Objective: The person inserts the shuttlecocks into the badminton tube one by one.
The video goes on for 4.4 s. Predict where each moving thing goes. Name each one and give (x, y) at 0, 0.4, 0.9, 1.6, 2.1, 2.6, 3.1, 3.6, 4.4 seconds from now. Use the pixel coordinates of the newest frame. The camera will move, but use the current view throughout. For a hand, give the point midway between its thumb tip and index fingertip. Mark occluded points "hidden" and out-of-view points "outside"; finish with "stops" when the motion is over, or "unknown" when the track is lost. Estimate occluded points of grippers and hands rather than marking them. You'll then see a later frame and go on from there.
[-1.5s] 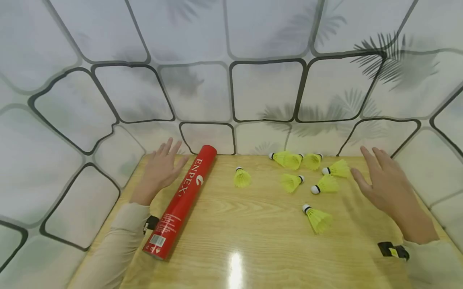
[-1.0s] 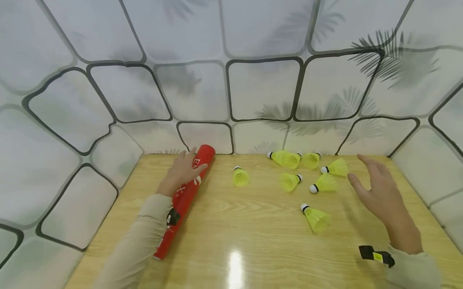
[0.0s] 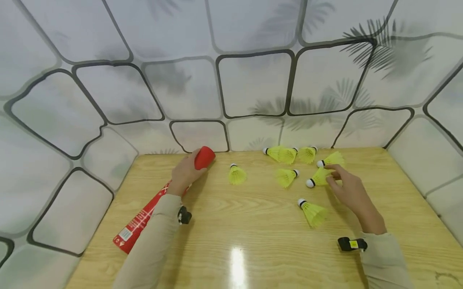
red shuttlecock tube: (165, 195) (164, 195) (164, 191) (164, 186) (174, 177) (184, 177) (192, 178) (200, 180) (206, 181)
yellow shuttlecock: (319, 178) (319, 181) (322, 179) (323, 172) (323, 162) (321, 143) (311, 141) (297, 144) (272, 153)
left hand: (203, 158) (203, 158) (204, 153) (203, 151) (206, 153) (216, 158) (224, 161) (234, 165) (242, 169)
right hand: (325, 172) (324, 179) (328, 177) (331, 172) (335, 162) (340, 148) (332, 148) (317, 151) (283, 162)

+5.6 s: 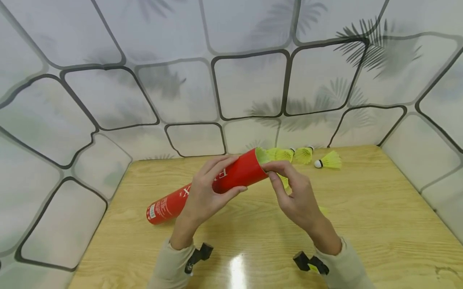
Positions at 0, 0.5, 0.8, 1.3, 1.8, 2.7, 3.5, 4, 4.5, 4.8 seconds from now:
red shuttlecock tube: (205, 187) (200, 186) (191, 185) (183, 183) (182, 182) (178, 181) (180, 180) (180, 179) stops
yellow shuttlecock: (311, 211) (311, 211) (311, 211) (311, 211) (311, 211) (311, 203) (314, 185) (309, 170) (304, 155) (298, 149)
left hand: (242, 173) (235, 169) (225, 164) (215, 159) (213, 158) (207, 155) (208, 155) (207, 155) (211, 156) (212, 156)
right hand: (266, 173) (281, 164) (295, 163) (318, 186) (327, 205) (312, 199) (319, 183) (317, 169) (312, 156) (308, 151)

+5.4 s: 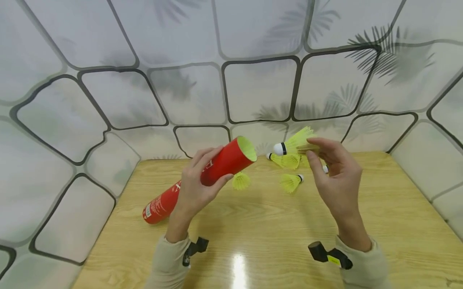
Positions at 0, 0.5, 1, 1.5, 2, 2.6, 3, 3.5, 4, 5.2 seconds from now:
red shuttlecock tube: (198, 181) (205, 183) (210, 185) (210, 185) (208, 184) (187, 181) (173, 182) (173, 182) (176, 182) (207, 186)
yellow shuttlecock: (295, 144) (280, 151) (268, 154) (264, 156) hidden hidden hidden hidden hidden hidden
yellow shuttlecock: (241, 181) (241, 181) (241, 181) (241, 181) (241, 181) (241, 181) (241, 181) (238, 180) (254, 174) (292, 153)
left hand: (228, 162) (237, 167) (243, 170) (243, 171) (242, 170) (218, 158) (203, 154) (205, 154) (208, 155) (240, 170)
right hand: (308, 147) (292, 154) (277, 161) (266, 168) (267, 164) (267, 167) (240, 178) (240, 179) (259, 171) (309, 155)

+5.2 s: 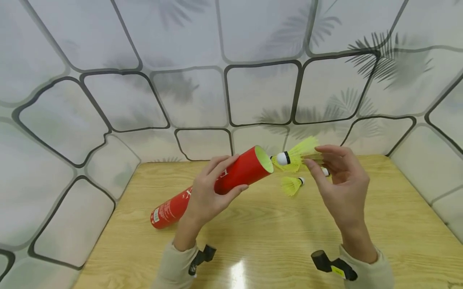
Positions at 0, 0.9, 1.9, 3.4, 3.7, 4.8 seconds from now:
yellow shuttlecock: (298, 154) (277, 161) hidden hidden hidden hidden
yellow shuttlecock: (292, 185) (292, 185) (292, 185) (307, 172) (306, 164) (309, 156)
left hand: (243, 172) (251, 177) (245, 174) stops
right hand: (312, 157) (278, 171) (294, 162) (308, 169) (310, 162) (317, 159)

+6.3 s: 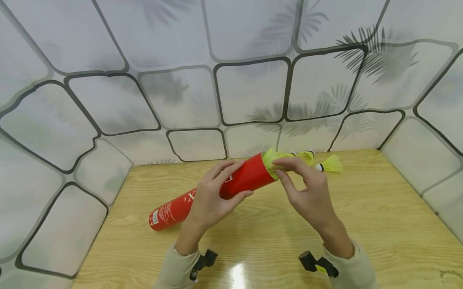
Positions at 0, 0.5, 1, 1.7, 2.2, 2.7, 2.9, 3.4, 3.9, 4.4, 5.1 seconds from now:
yellow shuttlecock: (330, 165) (330, 165) (330, 165) (330, 165) (330, 165) (330, 165) (330, 165) (325, 166) (326, 168) (337, 161) (344, 152)
right hand: (275, 170) (269, 172) (266, 172) (304, 151) (336, 141) (338, 152) (336, 157) (327, 167) (329, 167) (339, 159) (348, 151)

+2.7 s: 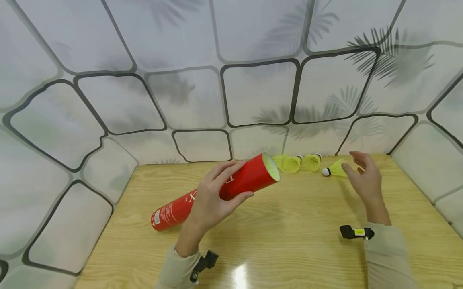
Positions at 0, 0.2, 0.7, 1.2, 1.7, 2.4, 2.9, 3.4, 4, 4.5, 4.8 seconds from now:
yellow shuttlecock: (335, 169) (335, 169) (334, 172) (336, 174) (348, 168) (359, 160) (359, 163) (352, 174) (319, 176) (294, 172) (283, 172)
right hand: (347, 156) (344, 162) (334, 171) (337, 171) (348, 164) (357, 155) (354, 154) (337, 159) (313, 165) (290, 173) (283, 175)

